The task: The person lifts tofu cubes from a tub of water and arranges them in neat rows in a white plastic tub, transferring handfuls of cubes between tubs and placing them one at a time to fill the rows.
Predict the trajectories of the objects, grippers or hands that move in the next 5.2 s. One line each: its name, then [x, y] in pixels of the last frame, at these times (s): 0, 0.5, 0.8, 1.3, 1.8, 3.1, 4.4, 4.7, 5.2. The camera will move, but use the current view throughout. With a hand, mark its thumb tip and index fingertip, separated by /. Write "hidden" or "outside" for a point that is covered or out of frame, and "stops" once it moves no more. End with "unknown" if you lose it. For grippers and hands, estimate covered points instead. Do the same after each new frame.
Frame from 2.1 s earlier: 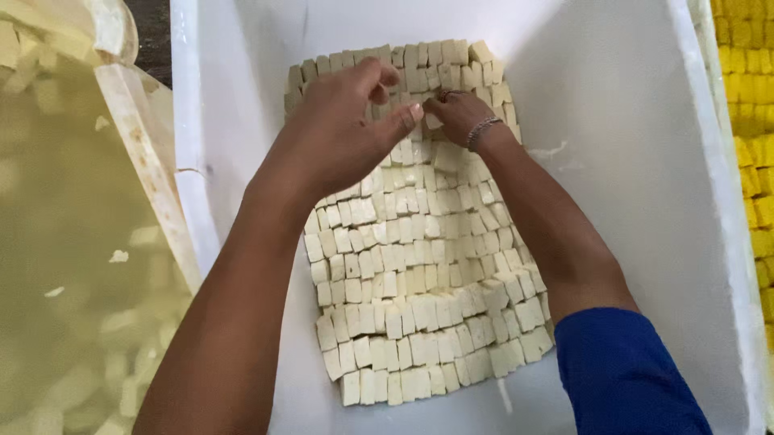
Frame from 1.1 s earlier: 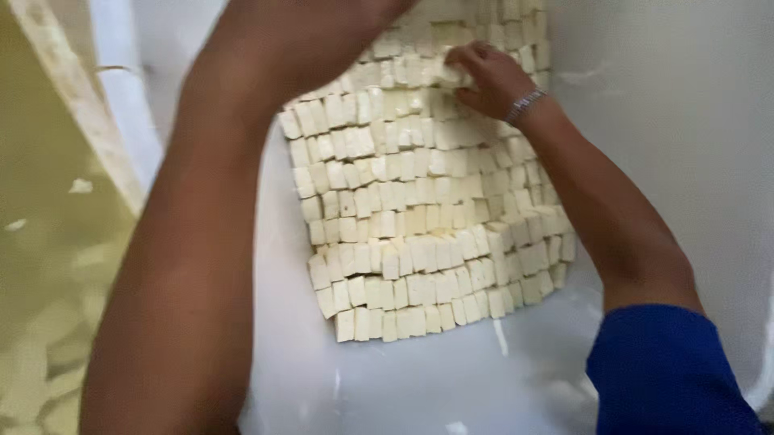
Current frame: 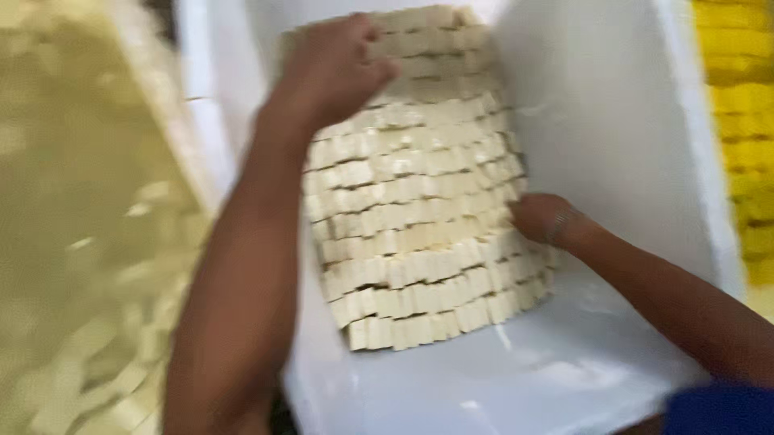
handful of white tofu cubes: hidden hidden hidden hidden outside outside [9, 125] outside [386, 10]
left hand: [391, 68]/[371, 39] outside outside outside outside outside outside outside outside
right hand: [518, 218]/[521, 215] [359, 63]/[360, 60] outside [24, 174]/[7, 164] [22, 190]/[52, 188] outside outside outside outside

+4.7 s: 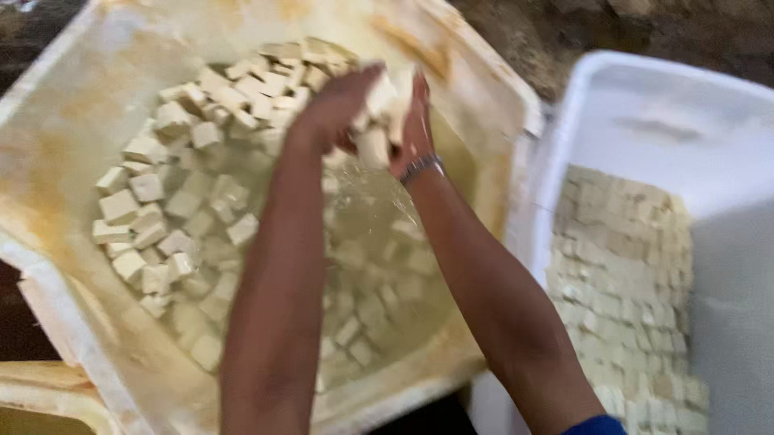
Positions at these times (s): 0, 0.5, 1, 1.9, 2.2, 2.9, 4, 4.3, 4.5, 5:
handful of white tofu cubes: [382, 117] [671, 218] [624, 302] [618, 286] stops
left hand: [380, 62]/[370, 70] [692, 166]/[646, 168] [618, 271]/[589, 296] [527, 311]/[530, 308] [282, 297]/[300, 293] [303, 308]/[287, 323] [311, 302]/[330, 327] [320, 295]/[345, 316] [321, 286]/[350, 307] [327, 293]/[354, 312]
right hand: [421, 63]/[367, 72] [757, 190]/[658, 168] [654, 274]/[632, 286] [580, 295]/[561, 292] [468, 315]/[459, 311] [409, 283]/[424, 267] [403, 301]/[403, 315] [390, 297]/[389, 313] [379, 292]/[377, 307] [378, 296]/[375, 309]

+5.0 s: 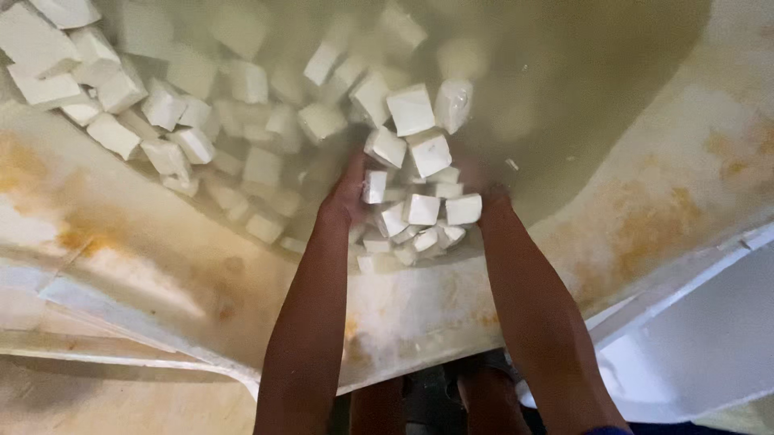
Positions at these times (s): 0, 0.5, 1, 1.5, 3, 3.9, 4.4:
handful of white tofu cubes: [417, 190] [417, 195] [418, 195] [691, 313] hidden hidden hidden
handful of white tofu cubes: hidden hidden hidden hidden hidden [403, 104] [421, 109]
left hand: [373, 128]/[399, 143] [389, 129]/[405, 141] [373, 137]/[383, 128] [702, 289]/[692, 242] [300, 66]/[247, 46] [320, 44]/[345, 50] [369, 37]/[396, 51]
right hand: [435, 136]/[423, 137] [431, 136]/[415, 134] [454, 147]/[419, 133] [669, 299]/[650, 232] [526, 49]/[548, 52] [491, 88]/[491, 66] [477, 83]/[454, 92]

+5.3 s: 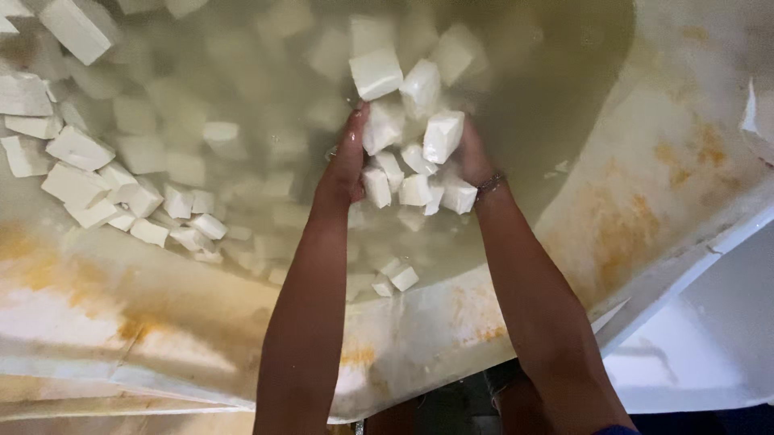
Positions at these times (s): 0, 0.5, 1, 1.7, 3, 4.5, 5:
handful of white tofu cubes: [412, 157] [421, 171] [599, 306] [712, 129] hidden hidden hidden
left hand: [364, 92]/[390, 93] [371, 145]/[384, 127] [616, 326]/[591, 240] outside/[732, 60] [321, 164]/[282, 171] [338, 159]/[372, 163] [362, 155]/[386, 152]
right hand: [460, 97]/[418, 108] [483, 144]/[445, 137] [689, 295]/[627, 240] outside/[731, 160] [411, 165]/[428, 153] [437, 133]/[435, 135] [432, 136]/[417, 143]

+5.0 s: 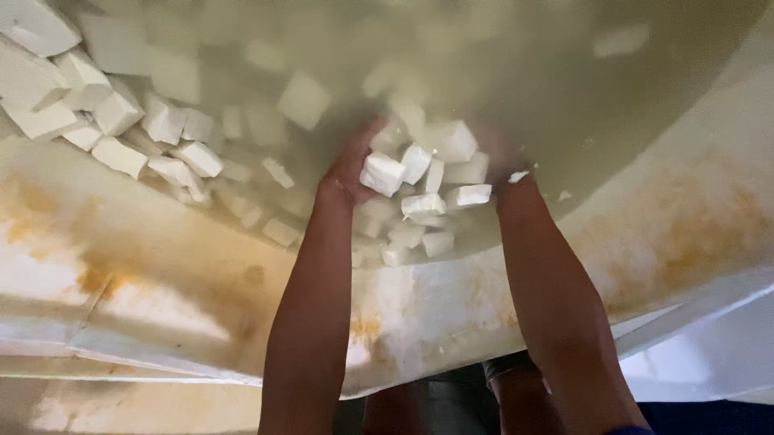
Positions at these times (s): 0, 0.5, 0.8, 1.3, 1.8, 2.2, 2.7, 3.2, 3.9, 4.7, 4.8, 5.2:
handful of white tofu cubes: [426, 172] [429, 168] [453, 176] outside [739, 149] outside hidden hidden hidden hidden hidden hidden
left hand: [385, 106]/[407, 107] [392, 116]/[408, 109] [413, 123]/[435, 114] outside outside/[741, 92] outside/[761, 99] [258, 119]/[244, 112] [259, 141]/[184, 168] [268, 154]/[263, 170] [281, 147]/[284, 163] [275, 149]/[287, 160] [309, 152]/[322, 165]
right hand: [464, 97]/[441, 103] [459, 123]/[431, 123] [500, 125]/[487, 140] outside outside/[755, 117] outside [576, 80]/[569, 69] [489, 131]/[494, 128] [445, 176]/[450, 130] [422, 174]/[427, 143] [419, 174]/[424, 144] [421, 176]/[421, 154]

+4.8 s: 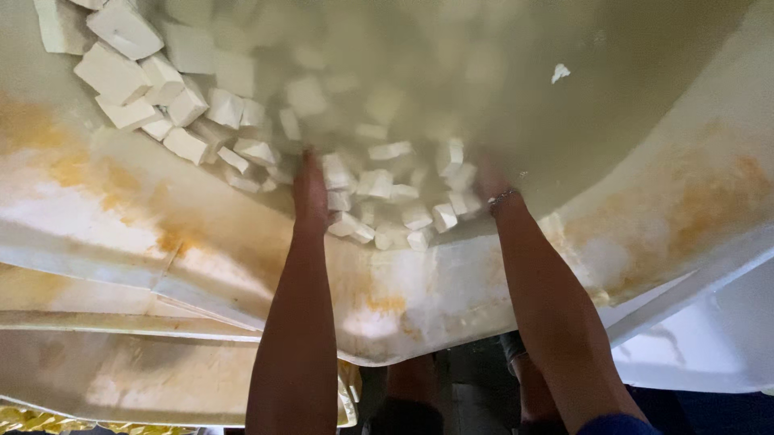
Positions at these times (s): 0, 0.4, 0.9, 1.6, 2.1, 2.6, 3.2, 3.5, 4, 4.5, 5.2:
handful of white tofu cubes: [393, 193] [396, 196] [409, 190] [416, 187] [413, 193] [423, 181] [507, 216] outside outside outside hidden
left hand: [308, 146]/[318, 157] [340, 147]/[350, 161] [361, 141]/[384, 147] [387, 130]/[403, 148] [388, 132]/[404, 150] [398, 120]/[418, 144] [503, 121]/[483, 132] outside outside outside [314, 150]/[246, 160]
right hand: [443, 167]/[447, 138] [445, 169]/[445, 148] [440, 155]/[435, 145] [426, 157]/[422, 148] [427, 149]/[414, 145] [469, 125]/[426, 129] [597, 200]/[552, 177] outside outside outside [488, 138]/[504, 117]

